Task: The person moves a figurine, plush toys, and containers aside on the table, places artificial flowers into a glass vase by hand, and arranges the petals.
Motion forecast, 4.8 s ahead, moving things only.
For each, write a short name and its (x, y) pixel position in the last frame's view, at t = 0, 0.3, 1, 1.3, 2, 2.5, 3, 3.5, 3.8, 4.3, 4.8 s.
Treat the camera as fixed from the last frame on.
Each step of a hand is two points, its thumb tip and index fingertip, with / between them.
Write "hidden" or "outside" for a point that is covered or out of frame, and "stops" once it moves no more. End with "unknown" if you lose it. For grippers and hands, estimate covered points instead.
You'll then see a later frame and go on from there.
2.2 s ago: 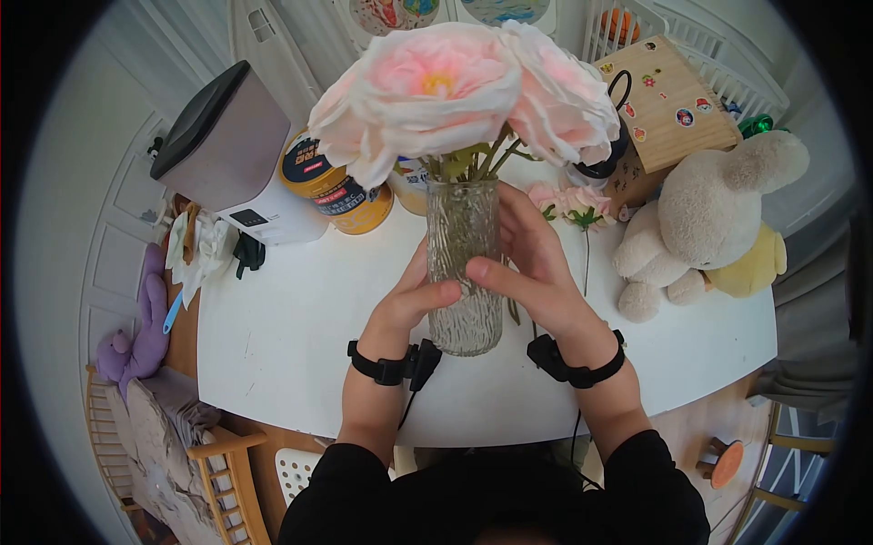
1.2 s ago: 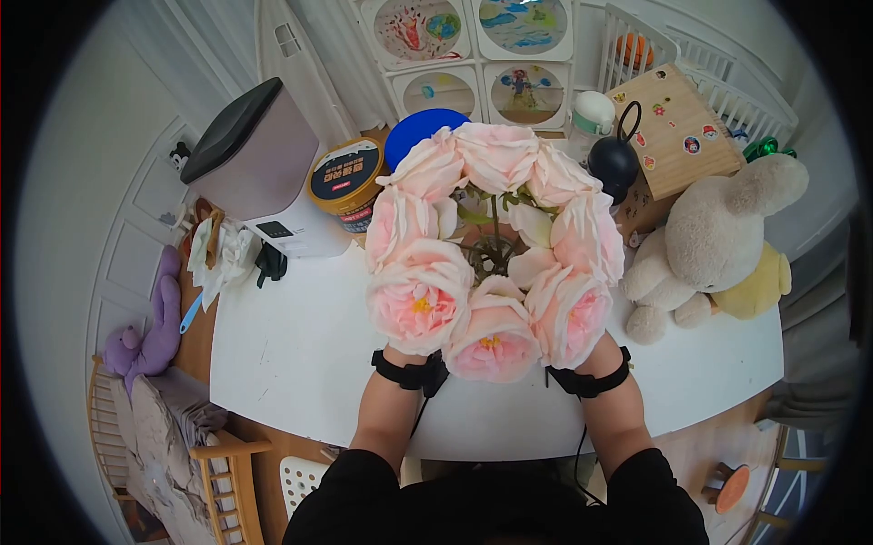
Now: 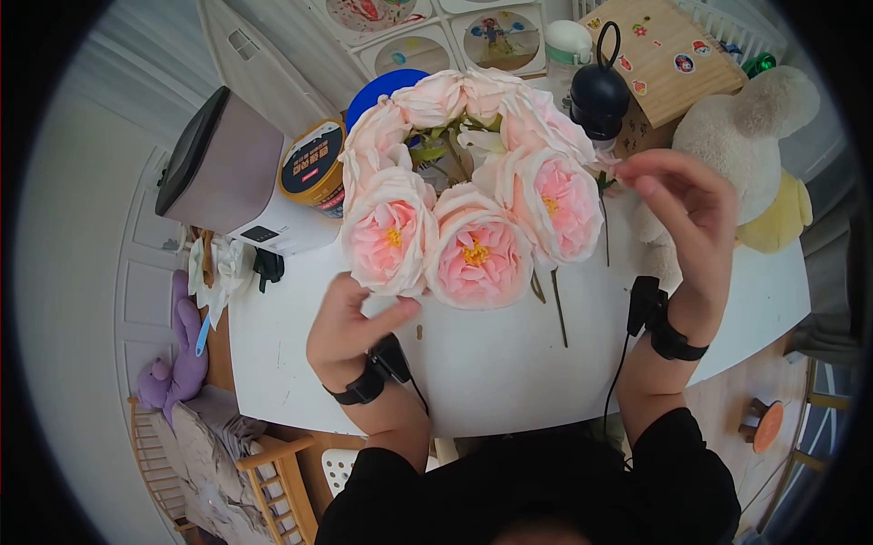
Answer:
glass vase with pink flowers: (471, 198) (467, 195) (465, 191) (465, 192) (453, 195) (453, 193) (453, 194) (453, 194) (454, 188) (463, 189) (463, 190)
left hand: (413, 312)/(414, 283) (486, 336)/(498, 307) (472, 291)/(510, 297) (482, 295)/(516, 294) (427, 282)/(408, 256) (407, 286)/(401, 275) (364, 297)/(342, 276) (457, 331)/(440, 281) (468, 320)/(461, 267) (316, 253)/(303, 223) (350, 223)/(368, 177)
right hand: (639, 198)/(628, 171) (562, 259)/(540, 195) (550, 267)/(527, 200) (548, 266)/(527, 196) (515, 245)/(514, 224) (508, 234)/(519, 221) (605, 195)/(618, 155) (603, 190)/(603, 149) (571, 223)/(564, 179) (603, 186)/(606, 163) (579, 190)/(587, 178)

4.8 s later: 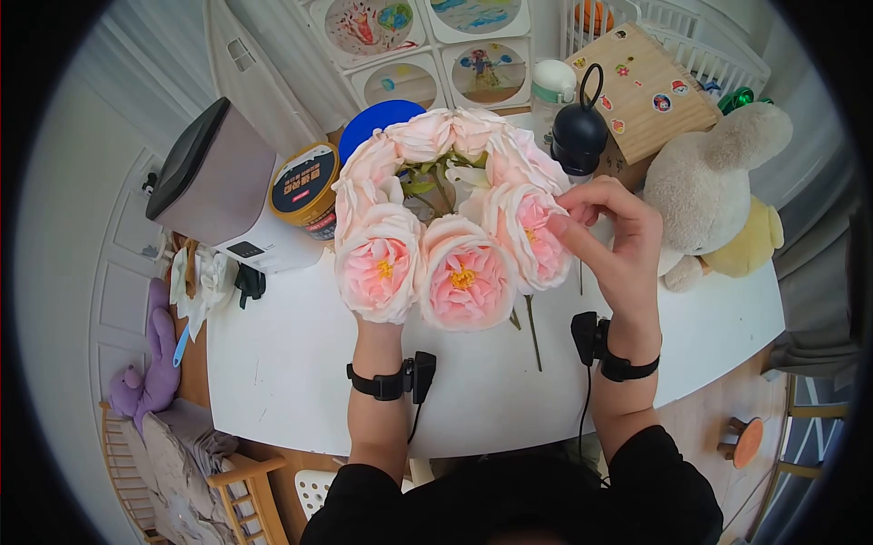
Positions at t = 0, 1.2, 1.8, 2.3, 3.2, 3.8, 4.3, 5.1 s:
glass vase with pink flowers: (450, 221) (440, 239) (450, 249) (449, 248) (446, 234) (449, 239) (452, 240) (398, 264)
left hand: (340, 246)/(359, 203) (366, 244)/(385, 211) (354, 280)/(375, 248) (349, 285)/(367, 255) (370, 257)/(394, 223) (421, 285)/(426, 253) (420, 269)/(422, 255) (342, 298)/(347, 278)
right hand: (556, 224)/(563, 213) (584, 212)/(591, 195) (539, 290)/(539, 252) (530, 276)/(539, 255) (573, 269)/(578, 238) (522, 321)/(517, 268) (533, 283)/(529, 255) (528, 265)/(516, 253)

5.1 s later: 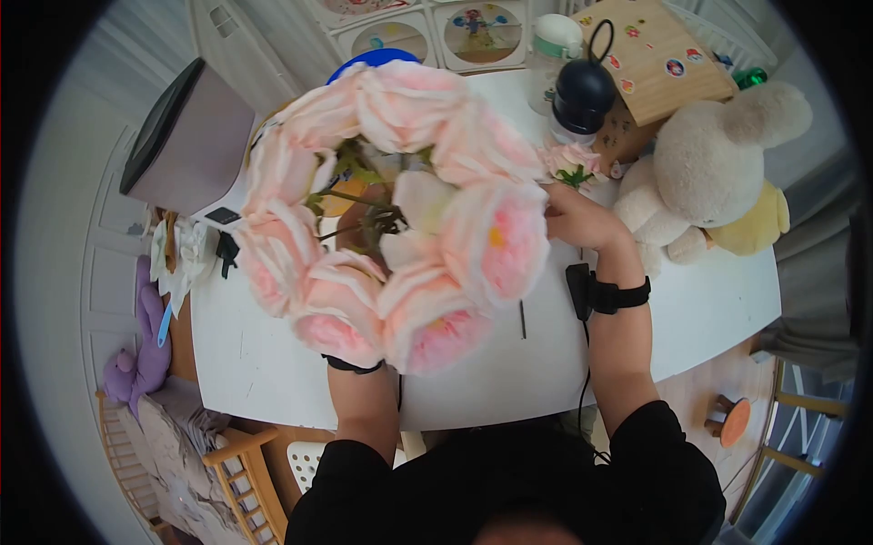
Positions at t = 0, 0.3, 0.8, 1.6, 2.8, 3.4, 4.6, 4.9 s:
glass vase with pink flowers: (386, 222) (422, 243) (432, 252) (442, 247) (443, 246) (441, 245) (435, 255) (405, 270)
pale pink artificial rose: (524, 311) (553, 265) (627, 117) (777, 360) (655, 344) (538, 340) (408, 371) (408, 371)
left hand: (325, 261)/(330, 240) (309, 237)/(314, 212) (295, 274)/(299, 249) (300, 276)/(312, 250) (304, 265)/(320, 237) (314, 258)/(327, 230) (341, 256)/(345, 229) (382, 221)/(387, 194)
right hand: (528, 225)/(514, 212) (524, 199)/(512, 180) (624, 183)/(640, 144) (712, 380)/(752, 355) (502, 331)/(519, 314) (563, 289)/(563, 226) (634, 224)/(637, 180) (576, 180)/(576, 141)

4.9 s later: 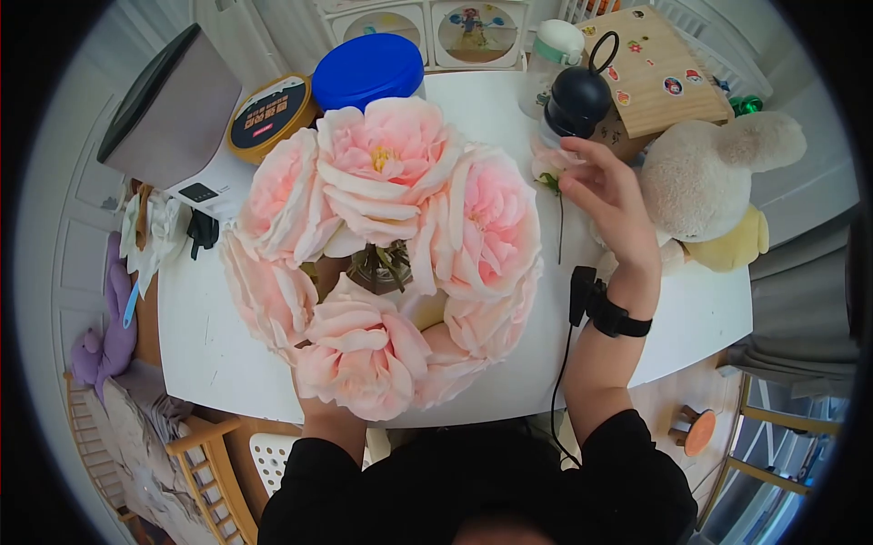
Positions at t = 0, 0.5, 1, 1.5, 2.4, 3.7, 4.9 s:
glass vase with pink flowers: (382, 262) (406, 271) (419, 281) (434, 291) (429, 297) (427, 293) (383, 267)
pink artificial rose: (552, 170) (550, 172) (636, 247) (737, 383) (477, 356) (441, 343) (388, 265)
left hand: (363, 209)/(369, 182) (309, 221)/(313, 194) (294, 234)/(296, 208) (307, 254)/(307, 232) (314, 252)/(312, 231) (305, 253)/(301, 236) (304, 244)/(300, 228)
right hand: (564, 184)/(567, 146) (538, 186)/(547, 148) (546, 183)/(541, 170) (741, 412)/(756, 384) (514, 426)/(499, 412) (478, 407)/(447, 392) (546, 360)/(516, 308)

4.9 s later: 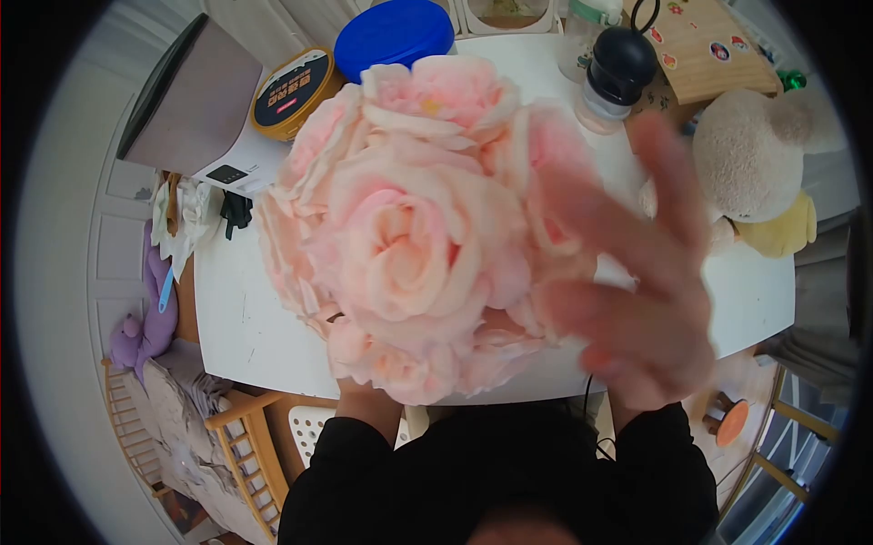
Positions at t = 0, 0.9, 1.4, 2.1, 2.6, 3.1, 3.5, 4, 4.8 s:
glass vase with pink flowers: (423, 238) (428, 222) (455, 231) (493, 207) stops
pink artificial peony with yellow center: hidden hidden (818, 176) (837, 230) (827, 258) (797, 201) (797, 228) (757, 274) (692, 337)
left hand: (338, 218)/(333, 202) (321, 194)/(316, 180) (307, 195)/(301, 181) (165, 237)/(154, 210) (508, 356)/(470, 258) (514, 328)/(453, 240) (449, 334)/(379, 290) (460, 272)/(436, 229) (473, 277)/(448, 235)
right hand: (598, 360)/(568, 298) (521, 171)/(515, 129) (799, 187)/(817, 168) (818, 252)/(840, 226) (806, 287)/(837, 238) (765, 269)/(799, 197) (765, 276)/(792, 205) (695, 242)/(699, 245) (654, 192)/(666, 221)

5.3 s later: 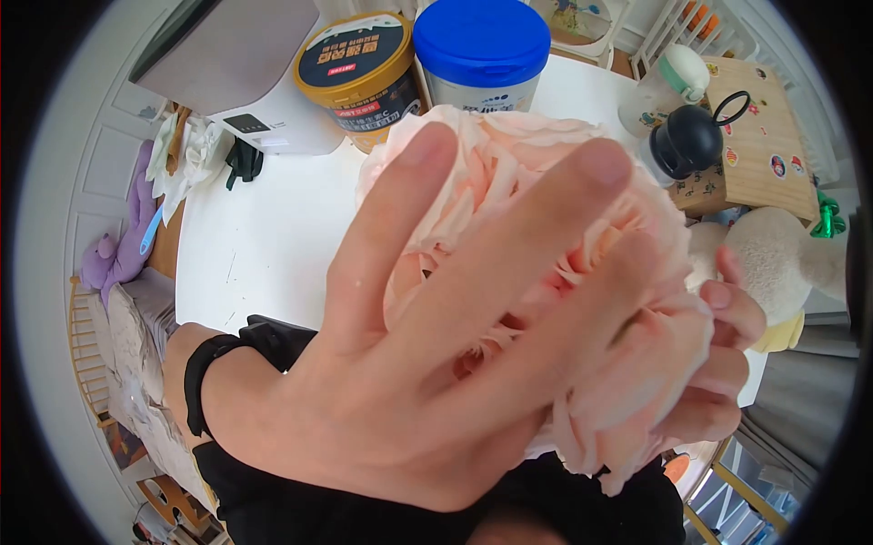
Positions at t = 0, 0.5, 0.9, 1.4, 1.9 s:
pink artificial peony with yellow center: (634, 388) (600, 364) (625, 387) (609, 359) (628, 396)
left hand: (533, 370)/(517, 311) (526, 431)/(525, 382) (461, 433)/(492, 425) (484, 405)/(538, 411) (531, 410)/(634, 337)
right hand: (586, 409)/(648, 382) (570, 490)/(594, 371) (587, 497)/(615, 396) (570, 448)/(597, 370) (606, 465)/(655, 392)

